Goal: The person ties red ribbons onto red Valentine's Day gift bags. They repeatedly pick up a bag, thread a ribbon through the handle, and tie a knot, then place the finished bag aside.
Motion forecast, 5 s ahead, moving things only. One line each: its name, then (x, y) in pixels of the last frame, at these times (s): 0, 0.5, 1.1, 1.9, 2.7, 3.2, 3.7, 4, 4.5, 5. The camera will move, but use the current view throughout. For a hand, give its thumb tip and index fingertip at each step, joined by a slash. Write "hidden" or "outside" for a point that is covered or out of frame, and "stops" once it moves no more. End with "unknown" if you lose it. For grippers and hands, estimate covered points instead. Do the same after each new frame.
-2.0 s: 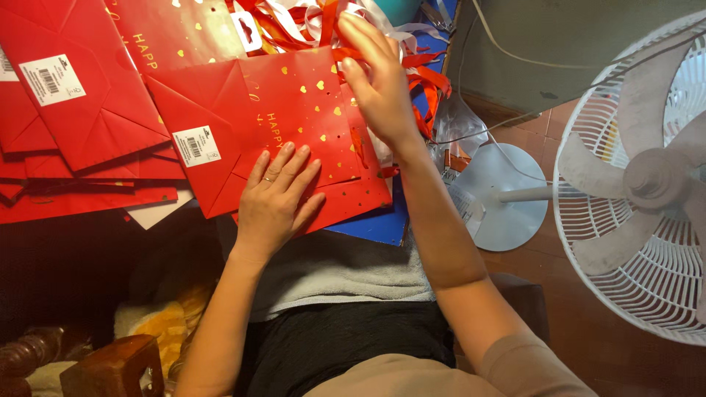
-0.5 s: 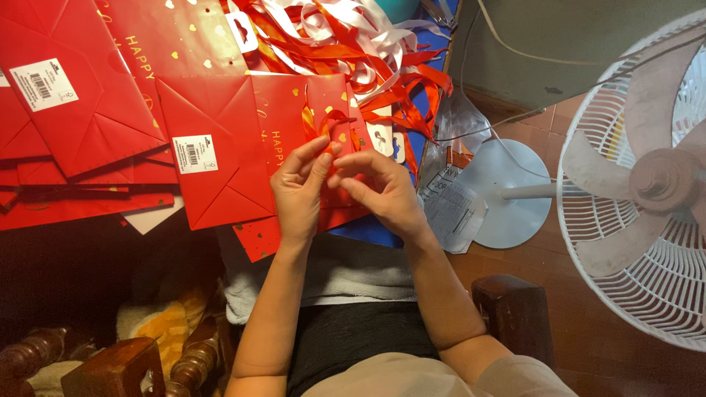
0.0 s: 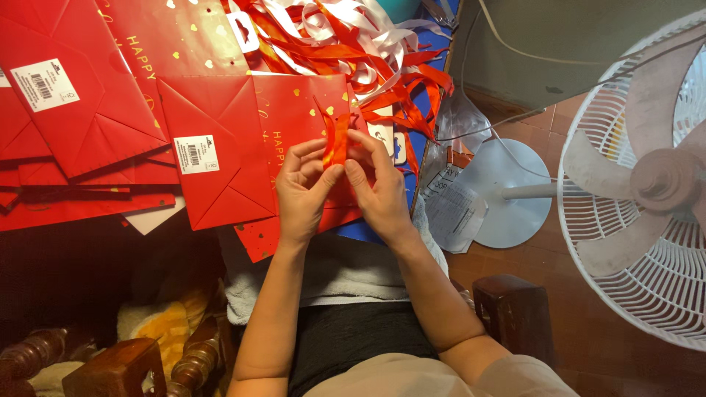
red satin ribbon: (336, 143) (353, 156) (380, 172) (365, 150) (358, 195) (377, 217) (306, 160) (318, 166) (302, 156) (268, 154)
left hand: (339, 169)/(324, 143) (356, 178)/(343, 162) (358, 174)/(353, 167) (369, 173)/(335, 125) (321, 165)/(316, 139) (329, 165)/(330, 155) (289, 149)/(288, 142) (328, 164)/(323, 145) (303, 153)/(303, 144) (265, 152)/(277, 146)
right hand: (348, 163)/(354, 134) (361, 157)/(373, 122) (455, 128)/(456, 105) (363, 135)/(367, 126) (335, 170)/(341, 162) (341, 173)/(346, 163) (342, 170)/(344, 161) stops

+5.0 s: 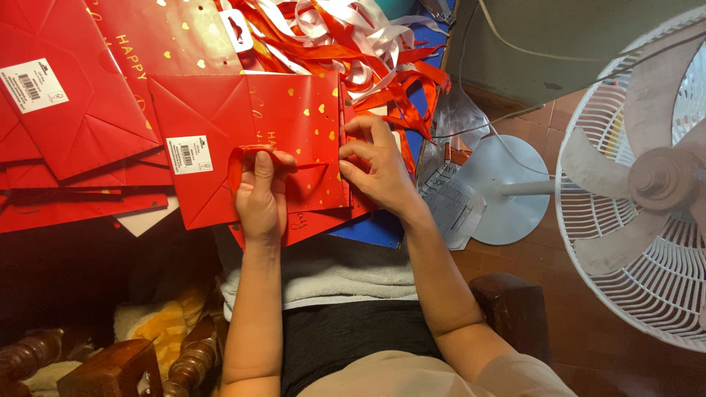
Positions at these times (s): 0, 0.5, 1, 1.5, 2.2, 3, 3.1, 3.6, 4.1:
red satin ribbon: (263, 154) (257, 176) (267, 172) (279, 161) (192, 189) (192, 232) (184, 229) (265, 151) (240, 147)
left hand: (260, 153)/(271, 147) (213, 171)/(216, 159) (214, 161)/(220, 152) (251, 151)/(257, 146) (121, 204)/(114, 185) (72, 281)/(56, 264) (62, 284)/(46, 267) (293, 124)/(293, 112) (321, 128)/(319, 120)
right hand: (339, 168)/(342, 161) (341, 168)/(343, 160) (409, 52)/(405, 50) unknown

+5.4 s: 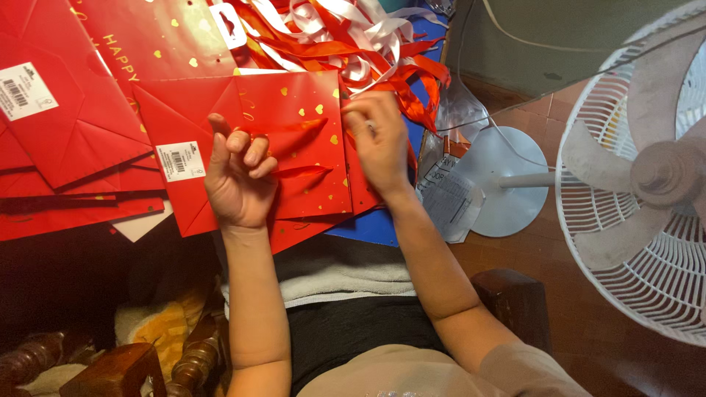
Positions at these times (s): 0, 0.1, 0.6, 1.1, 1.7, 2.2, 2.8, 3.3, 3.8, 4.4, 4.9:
red Valentine's gift bag with gold hearts: (246, 150) (246, 150) (246, 150) (250, 150) (249, 154) (242, 165) (247, 165) (235, 192) (254, 157) (256, 162) (250, 162)
red satin ribbon: (270, 143) (275, 136) (373, 108) (423, 97) (344, 138) (301, 163) (304, 171) (304, 171) hidden hidden hidden
left hand: (218, 139)/(218, 118) (221, 136)/(223, 118) (309, 137)/(307, 121) (328, 138)/(321, 123) (320, 159)/(313, 118) (291, 198)/(287, 153) (284, 200)/(274, 155) (325, 237)/(322, 219) (336, 172)/(335, 159) (349, 171)/(327, 126) (335, 156)/(326, 129)
right hand: (355, 114)/(353, 111) (370, 102)/(366, 102) (418, 106)/(410, 97) (495, 117)/(492, 100) (373, 131)/(361, 117) (299, 206)/(286, 200) (371, 194)/(351, 169) (341, 184)/(327, 161) (339, 176)/(337, 174) (393, 121)/(397, 101) (377, 108)/(384, 89)

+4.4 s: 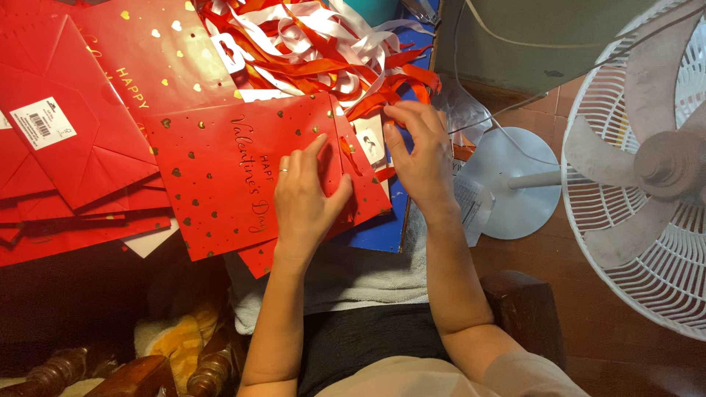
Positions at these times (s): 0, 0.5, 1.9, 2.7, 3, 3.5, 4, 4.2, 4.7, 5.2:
red satin ribbon: hidden (376, 103) (315, 165) (379, 153) (446, 185) (396, 186) (394, 190) stops
left hand: (347, 178)/(322, 136) (332, 164)/(321, 139) (295, 152)/(306, 147) (349, 180)/(334, 164) (354, 189)/(319, 151) (311, 183)/(311, 176) (309, 180)/(305, 177) (310, 181)/(306, 179) (315, 186)/(314, 181) (311, 189)/(312, 180)
right hand: (386, 127)/(389, 107) (372, 115)/(377, 97) (330, 181)/(324, 172) (374, 158)/(375, 150) (535, 225)/(530, 196) (320, 180)/(319, 169) (321, 190)/(327, 185) (320, 190)/(327, 186) (325, 194)/(334, 189) (324, 191)/(332, 184)

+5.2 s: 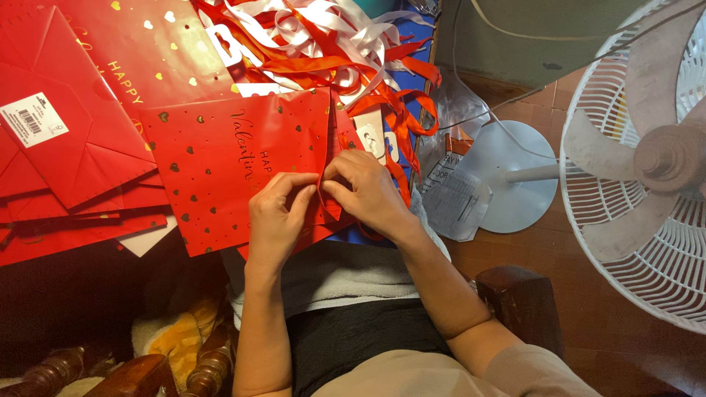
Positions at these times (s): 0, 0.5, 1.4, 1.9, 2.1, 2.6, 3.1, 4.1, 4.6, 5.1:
red satin ribbon: (395, 187) (359, 193) (321, 182) (284, 176) (267, 177) (234, 169) (233, 167) (211, 171) (248, 163) (247, 200)
left hand: (311, 185)/(312, 176) (295, 177)/(297, 174) (310, 181)/(312, 172) (280, 173)/(281, 169) (294, 183)/(293, 172) (251, 178)/(257, 174) (296, 180)/(302, 175) (247, 175)/(257, 173) (276, 188)/(283, 182) (210, 219)/(218, 204)
right hand: (325, 187)/(333, 180) (325, 187)/(331, 179) (331, 188)/(334, 180) (331, 188)/(334, 180) (332, 187)/(335, 179) (332, 189)/(333, 178) (331, 189)/(333, 179) (328, 184)/(334, 180) (326, 180)/(342, 176) (332, 172)/(331, 142)

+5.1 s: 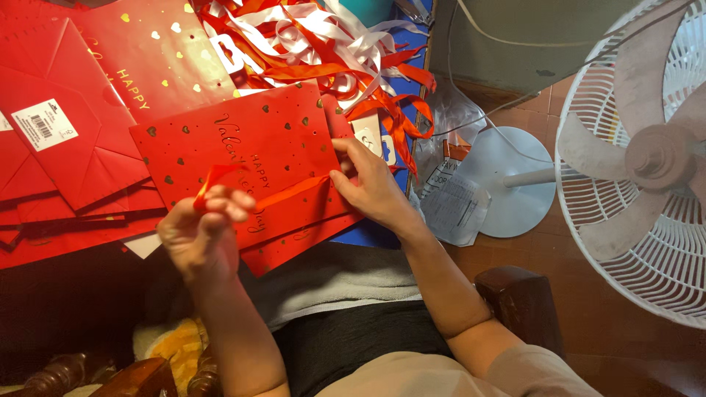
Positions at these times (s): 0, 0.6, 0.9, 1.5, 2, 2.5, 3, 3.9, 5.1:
red Valentine's gift bag with gold hearts: (240, 170) (240, 170) (241, 169) (245, 184) (249, 184) stops
red satin ribbon: (248, 201) (195, 244) (243, 234) (304, 224) stops
left hand: (213, 219)/(221, 205) (65, 303)/(93, 278) (130, 268)/(147, 235) (294, 150)/(294, 151) (296, 149)/(296, 155) (304, 158)/(301, 165) (308, 155)/(311, 170) (306, 152)/(311, 170) (294, 153)/(298, 144)
right hand: (331, 175)/(331, 146) (333, 175)/(330, 149) (334, 175)/(332, 151) (337, 188)/(332, 167) (320, 164)/(324, 136) (324, 167)/(321, 138) (329, 166)/(320, 148) (332, 147)/(330, 137) (329, 154)/(323, 140)

